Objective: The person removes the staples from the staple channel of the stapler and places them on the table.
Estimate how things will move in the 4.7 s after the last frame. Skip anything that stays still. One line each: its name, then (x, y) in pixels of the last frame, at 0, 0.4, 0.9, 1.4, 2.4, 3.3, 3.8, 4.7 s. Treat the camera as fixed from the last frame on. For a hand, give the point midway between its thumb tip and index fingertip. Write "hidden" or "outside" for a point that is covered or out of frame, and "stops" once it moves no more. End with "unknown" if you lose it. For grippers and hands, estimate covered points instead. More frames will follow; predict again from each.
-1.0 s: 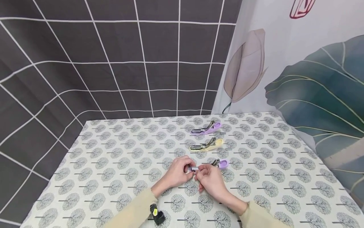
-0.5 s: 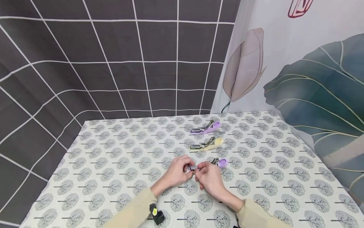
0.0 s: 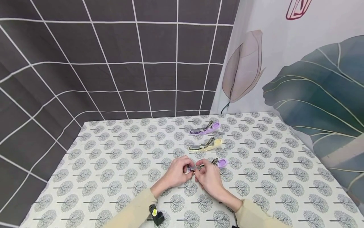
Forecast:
strip of silver staples: (193, 169) (194, 169) (197, 167) (199, 165) (211, 161) (227, 158) (233, 159) (234, 165)
right hand: (198, 170) (198, 171) (200, 169) (203, 168) (215, 164) (232, 160) (238, 161) (240, 167)

